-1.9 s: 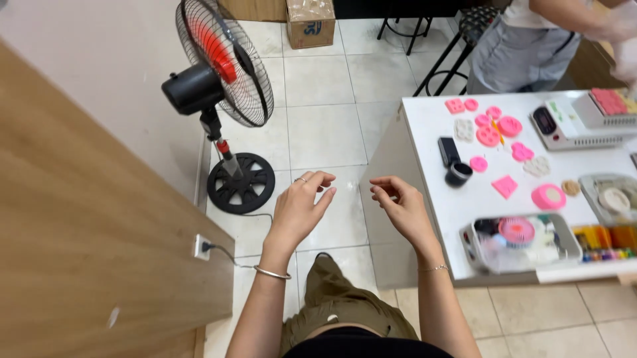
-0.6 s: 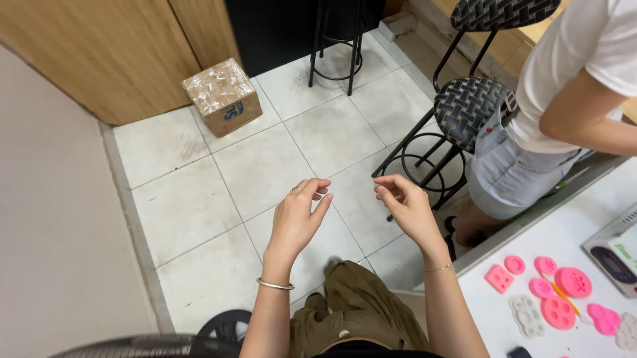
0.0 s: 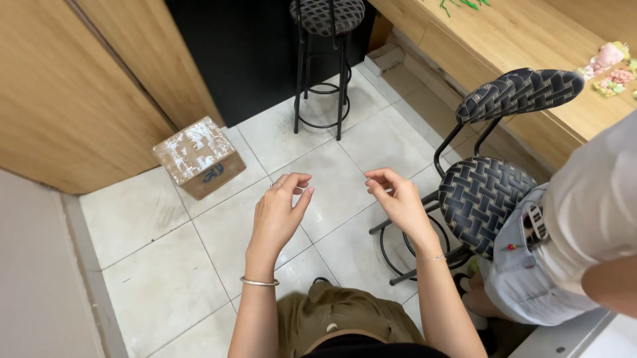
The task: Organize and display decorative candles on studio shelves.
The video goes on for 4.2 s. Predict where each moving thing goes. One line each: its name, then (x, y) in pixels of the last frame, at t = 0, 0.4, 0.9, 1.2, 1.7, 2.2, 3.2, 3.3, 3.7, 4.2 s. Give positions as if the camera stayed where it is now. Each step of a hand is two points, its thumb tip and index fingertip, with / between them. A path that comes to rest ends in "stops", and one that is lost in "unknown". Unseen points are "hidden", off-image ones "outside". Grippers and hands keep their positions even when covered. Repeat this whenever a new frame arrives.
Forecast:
left hand: (311, 189)/(307, 181) (323, 100)/(321, 96) (356, 6)/(356, 5) outside outside outside outside outside outside (470, 3)/outside
right hand: (372, 184)/(365, 176) (384, 106)/(378, 100) (400, 32)/(399, 29) (423, 22)/(422, 21) outside outside outside outside outside outside

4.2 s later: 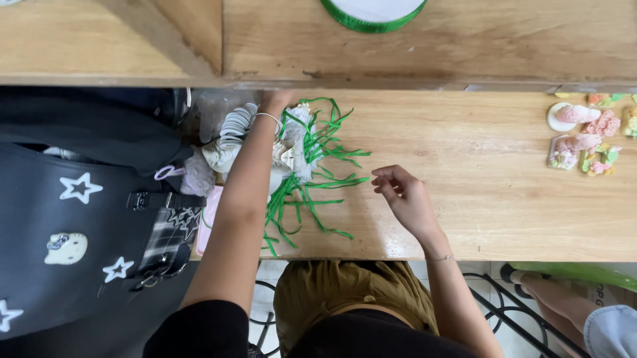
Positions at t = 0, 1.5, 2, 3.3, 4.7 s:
yellow daisy candle: hidden (408, 271) outside outside outside
left hand: (293, 79)/(287, 62) (429, 276)/(383, 262) outside outside outside
right hand: (381, 181)/(375, 174) (416, 221)/(376, 227) outside outside outside

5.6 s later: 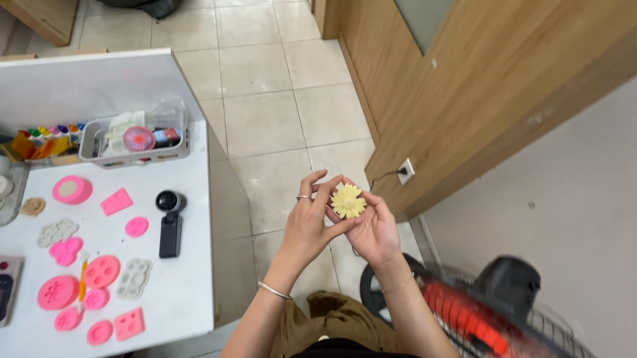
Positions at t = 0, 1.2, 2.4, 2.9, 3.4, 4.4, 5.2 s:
yellow daisy candle: (347, 201) outside outside outside outside outside outside
left hand: (358, 220)/(339, 179) outside outside outside outside outside outside
right hand: (367, 194)/(343, 178) outside outside outside outside outside outside

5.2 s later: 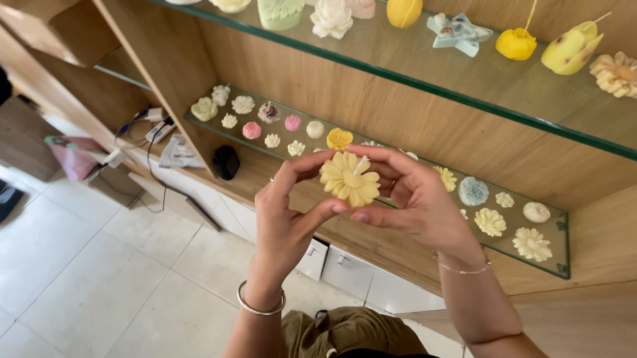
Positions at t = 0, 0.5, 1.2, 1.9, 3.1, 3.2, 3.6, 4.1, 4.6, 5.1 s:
yellow daisy candle: (349, 179) (365, 68) (376, 28) (353, 14) hidden hidden hidden hidden hidden hidden
left hand: (351, 204)/(326, 154) (292, 135)/(308, 42) (263, 160)/(274, 148) (277, 174)/(286, 167) outside outside outside outside outside unknown
right hand: (355, 218)/(349, 149) (354, 117)/(385, 36) (361, 64)/(412, 33) (373, 40)/outside outside outside outside outside outside unknown

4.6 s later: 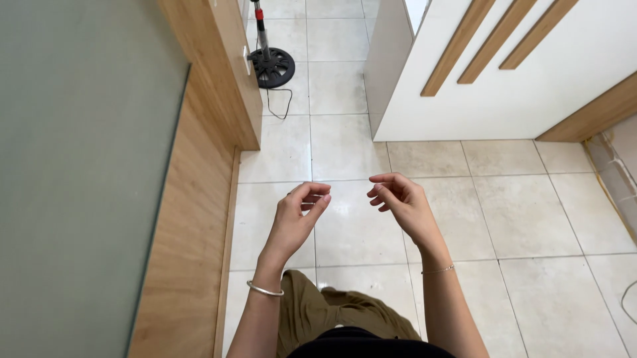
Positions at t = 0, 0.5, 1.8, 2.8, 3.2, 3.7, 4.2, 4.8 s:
left hand: (328, 196)/(328, 191) (315, 61)/(316, 62) outside outside outside outside outside outside
right hand: (378, 185)/(371, 182) (356, 64)/(352, 66) outside outside outside outside outside outside

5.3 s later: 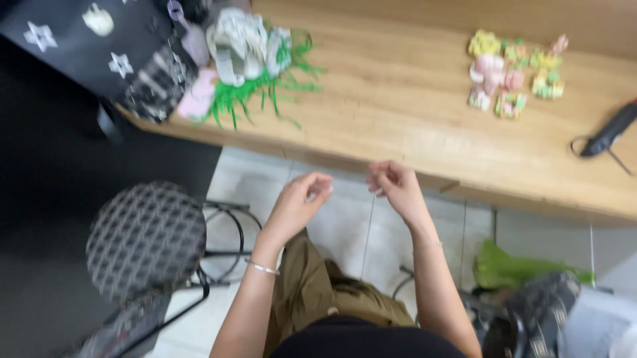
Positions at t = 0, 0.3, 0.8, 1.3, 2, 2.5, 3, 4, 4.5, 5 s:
small white flower candle: hidden hidden (288, 38) (288, 38) (288, 38) (289, 49) (307, 45) (313, 37) stops
bundle of white tags with green ribbons: (244, 60) (244, 60) (244, 60) (244, 60) (244, 67) (242, 67) (233, 38) (233, 26) stops
left hand: (330, 191)/(328, 182) (315, 134)/(311, 126) (299, 63)/(284, 49) (298, 65)/(297, 62) (273, 72)/(275, 70) (280, 85)/(280, 83) (284, 65)/(275, 45) (316, 46)/(309, 30) stops
right hand: (379, 172)/(372, 168) (367, 132)/(359, 129) (335, 76)/(329, 72) (329, 80)/(325, 78) (308, 47)/(305, 43) (291, 59)/(291, 45) (308, 55)/(313, 49) (321, 51)/(322, 45) (321, 45)/(319, 42) (325, 42)/(320, 43)

